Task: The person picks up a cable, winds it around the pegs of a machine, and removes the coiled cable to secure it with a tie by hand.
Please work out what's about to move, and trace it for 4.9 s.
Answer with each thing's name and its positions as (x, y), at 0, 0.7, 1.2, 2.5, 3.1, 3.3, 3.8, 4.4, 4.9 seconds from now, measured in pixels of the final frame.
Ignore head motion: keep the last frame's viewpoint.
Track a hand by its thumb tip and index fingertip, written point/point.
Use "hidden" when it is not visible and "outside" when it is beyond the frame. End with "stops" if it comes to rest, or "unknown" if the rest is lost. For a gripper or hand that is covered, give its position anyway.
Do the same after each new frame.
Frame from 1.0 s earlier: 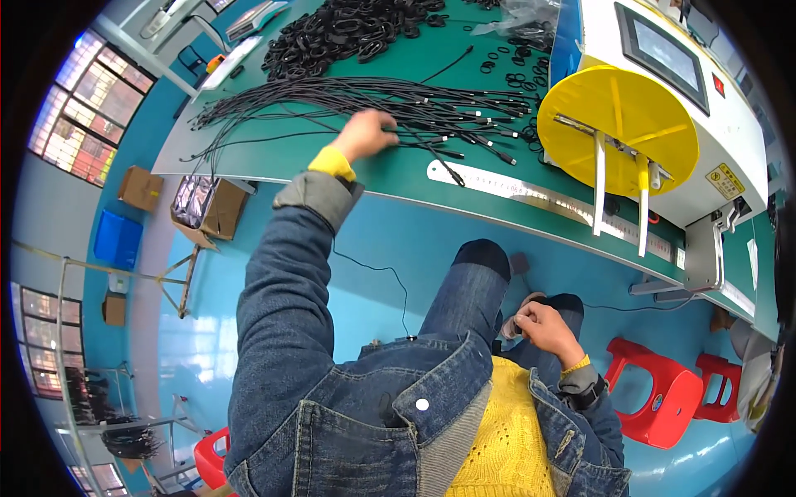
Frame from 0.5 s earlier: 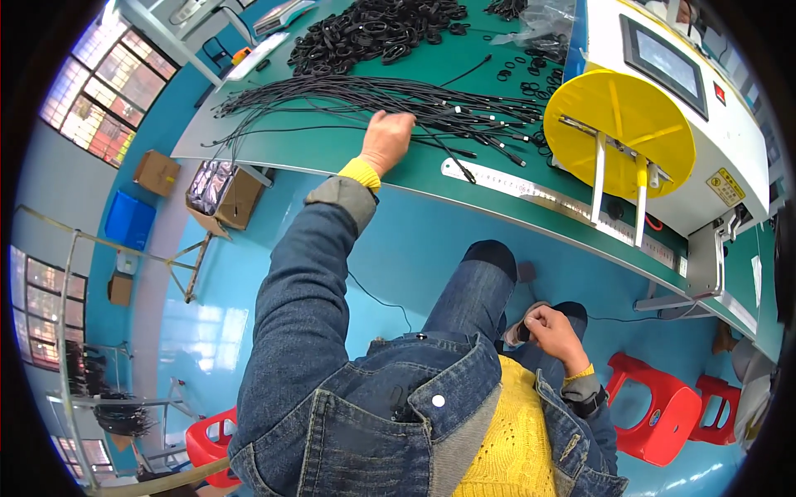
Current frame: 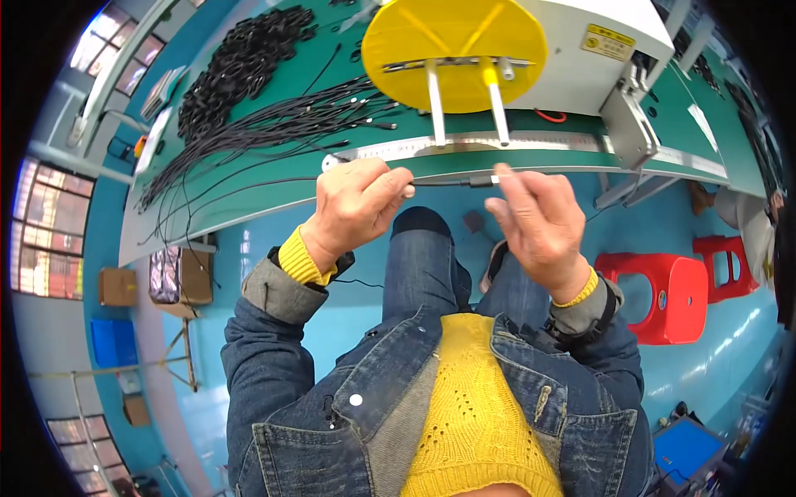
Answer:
black cable: (280, 181) (318, 145) (379, 177) (461, 107) (477, 103) (478, 104) (488, 112) (499, 172) (456, 237)
left hand: (406, 186)/(405, 179) (437, 88)/(436, 82) (418, 95)/(421, 91) (429, 132)/(428, 98) (457, 116)/(441, 78) (460, 115)/(441, 74) (474, 125)/(469, 88) (486, 182)/(475, 167) (461, 200)/(473, 219)
right hand: (504, 198)/(510, 166) (501, 100)/(509, 96) (529, 149)/(533, 153) (524, 208)/(526, 211) (481, 136)/(493, 118) (480, 127)/(516, 73) (472, 136)/(506, 91) (481, 178)/(494, 167) (464, 223)/(471, 218)

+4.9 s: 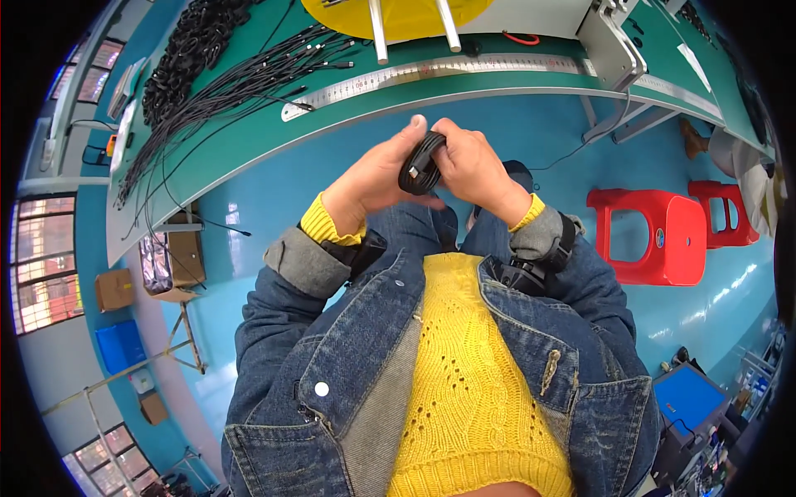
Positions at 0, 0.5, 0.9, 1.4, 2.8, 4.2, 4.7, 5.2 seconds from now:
black cable: (422, 163) (418, 197) (421, 194) (418, 106) (407, 129) (419, 171) (423, 181) hidden
left hand: (422, 122)/(439, 142) (438, 202)/(439, 218) (443, 209)/(440, 209) (442, 112)/(442, 107) (438, 137)/(436, 127) (439, 194)/(435, 167) (441, 209)/(440, 212) (143, 57)/(158, 67)
right hand: (431, 148)/(438, 143) (431, 183)/(430, 170) (431, 189)/(431, 168) (477, 50)/(484, 48) (448, 130)/(451, 143) (414, 165)/(431, 155) (407, 185)/(428, 171) (292, 443)/(223, 426)

